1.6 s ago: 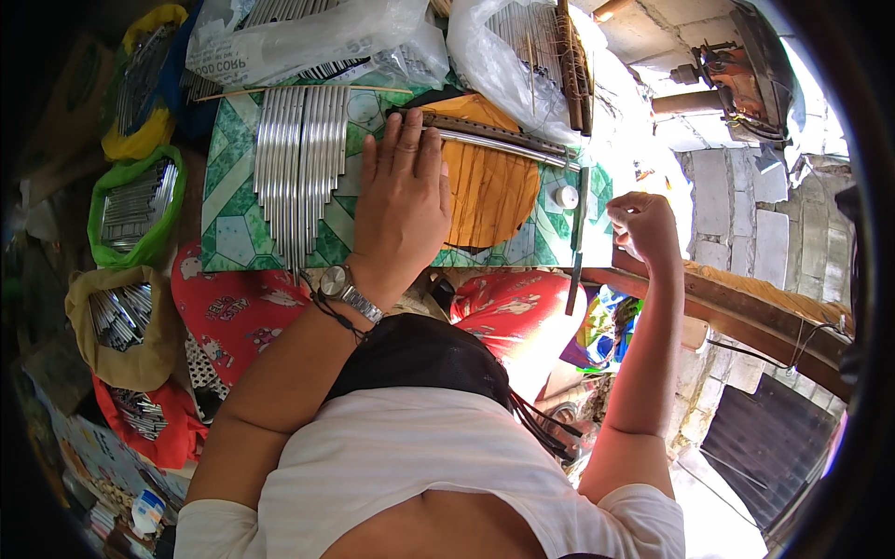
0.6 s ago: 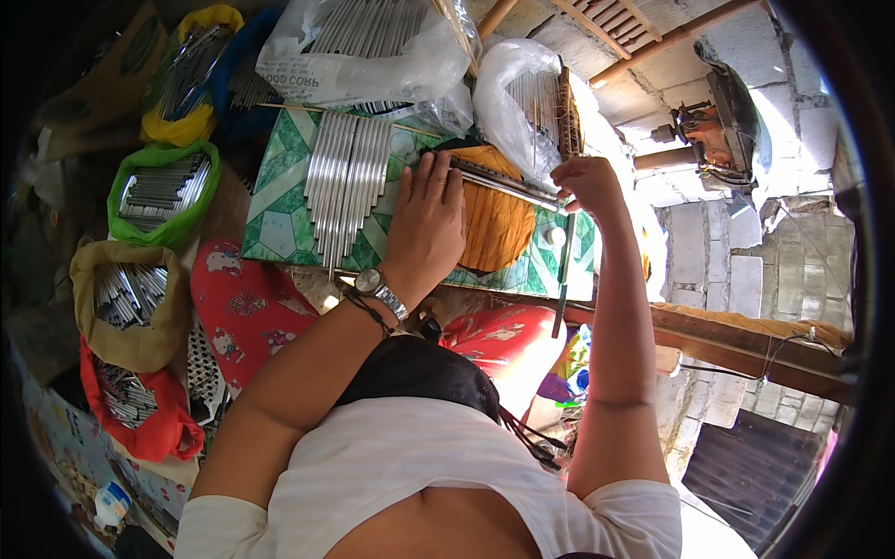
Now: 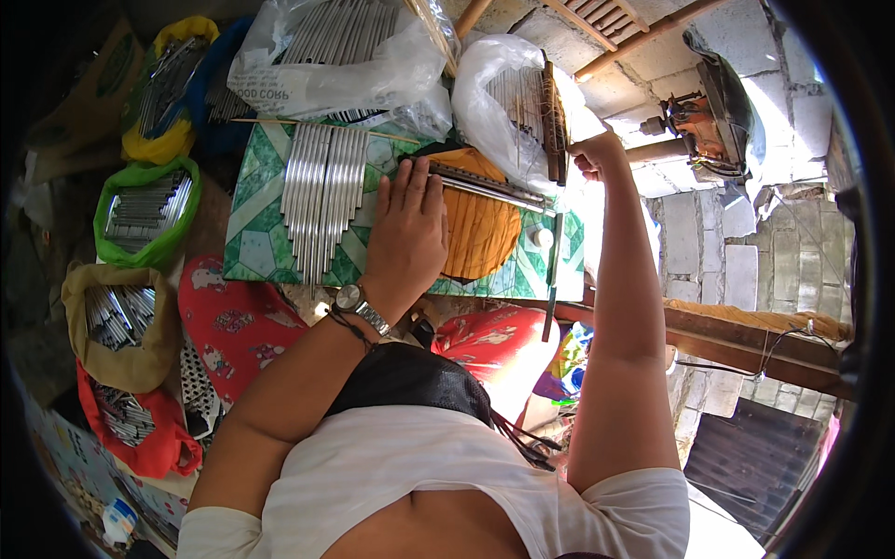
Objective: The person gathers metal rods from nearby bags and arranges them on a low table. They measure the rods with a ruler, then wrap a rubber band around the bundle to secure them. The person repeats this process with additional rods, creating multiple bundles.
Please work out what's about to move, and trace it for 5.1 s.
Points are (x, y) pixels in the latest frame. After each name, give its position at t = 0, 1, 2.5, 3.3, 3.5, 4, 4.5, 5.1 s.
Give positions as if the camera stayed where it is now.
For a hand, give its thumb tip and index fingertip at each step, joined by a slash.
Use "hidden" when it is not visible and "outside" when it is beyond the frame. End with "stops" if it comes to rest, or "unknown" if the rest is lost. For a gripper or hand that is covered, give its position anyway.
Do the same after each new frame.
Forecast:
thin bamboo stick: hidden (666, 239) (664, 223) (624, 223) (623, 220) (619, 219) (629, 223) (634, 209)
right hand: (567, 150)/(574, 156) (641, 221)/(639, 216) (601, 209)/(596, 205) (567, 233)/(566, 229) (563, 231)/(563, 228) (558, 230)/(560, 227) (574, 224)/(573, 222) (570, 213)/(568, 208)

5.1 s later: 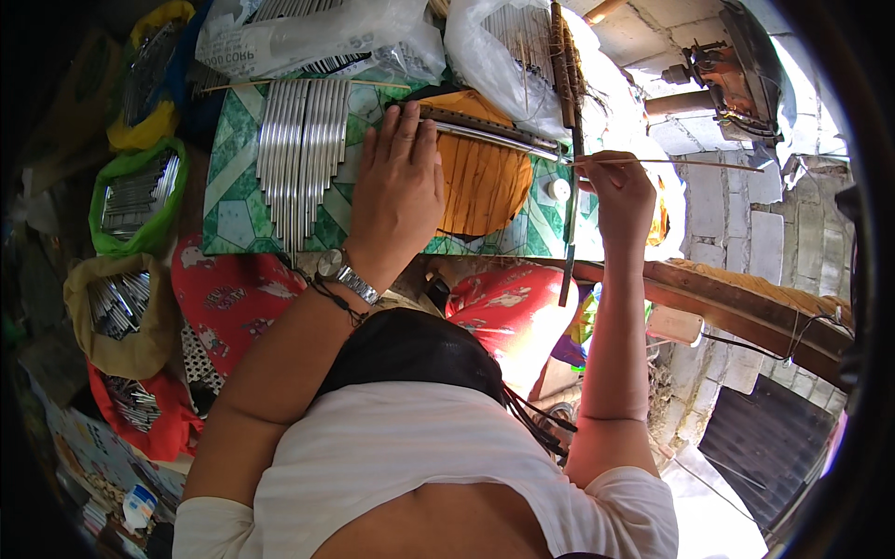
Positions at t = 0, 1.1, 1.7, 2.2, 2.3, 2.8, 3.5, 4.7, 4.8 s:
thin bamboo stick: (660, 161) (655, 168) (577, 83) (548, 68) (546, 67) (548, 62) (547, 46) (439, 27) (405, 37)
left hand: (438, 157)/(426, 123) (436, 156)/(426, 124) (438, 164)/(432, 126) (442, 165)/(435, 128) (443, 166)/(436, 129) (445, 167)/(438, 127) (446, 165)/(437, 128) (450, 173)/(438, 124) (453, 173)/(440, 122)
right hand: (588, 163)/(586, 158) (584, 179)/(586, 178) (497, 101)/(498, 97) (467, 100)/(467, 95) (465, 100)/(465, 95) (456, 99)/(462, 93) (453, 104)/(467, 102) (427, 104)/(437, 95) (419, 106)/(430, 98)

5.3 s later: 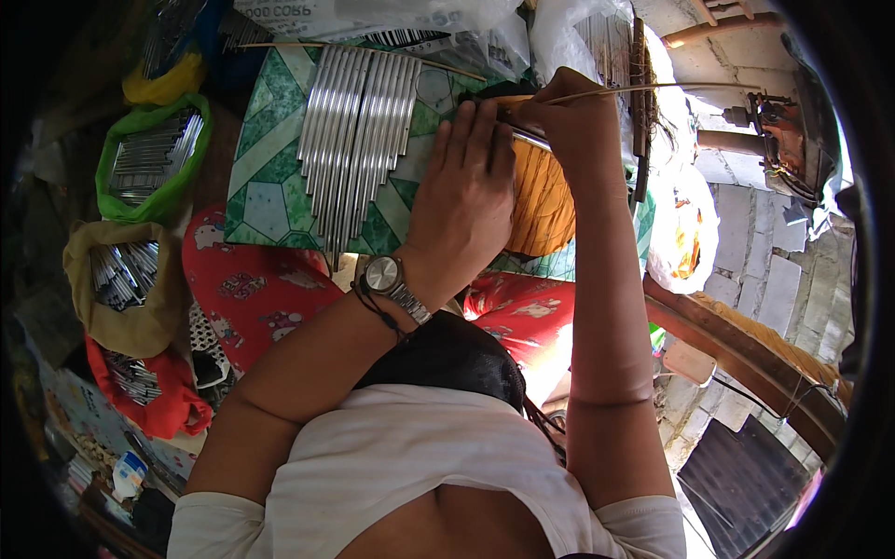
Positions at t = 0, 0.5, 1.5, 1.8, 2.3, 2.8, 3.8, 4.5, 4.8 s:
thin bamboo stick: (643, 87) (627, 83) (622, 115) (601, 97) (512, 21) (625, 98) (593, 174) (541, 48) (463, 17)
right hand: (516, 107)/(532, 106) (523, 106)/(542, 104) (546, 112)/(545, 104) (541, 101)/(541, 97) (503, 90)/(507, 84) (529, 103)/(532, 99) (526, 120)/(531, 120) (510, 93)/(508, 95) (496, 68)/(505, 57)

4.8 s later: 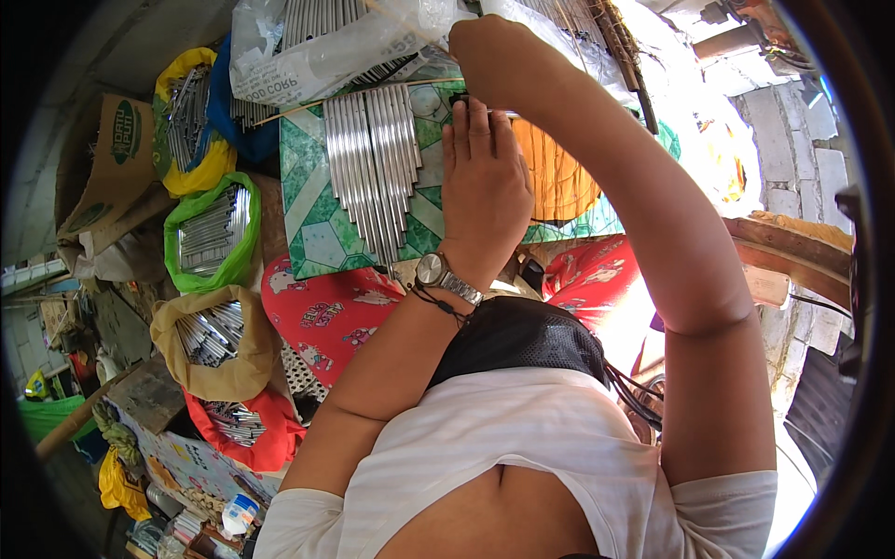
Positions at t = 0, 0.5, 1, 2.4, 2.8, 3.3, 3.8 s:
thin bamboo stick: (424, 34) (579, 166) (501, 31) (511, 32) (512, 24) (585, 34) (575, 47)
right hand: (475, 64)/(479, 52) (516, 115)/(516, 106) (487, 74)/(502, 71) (505, 95)/(511, 95) (499, 90)/(509, 98) (560, 79)/(565, 87) (664, 82)/(664, 64)

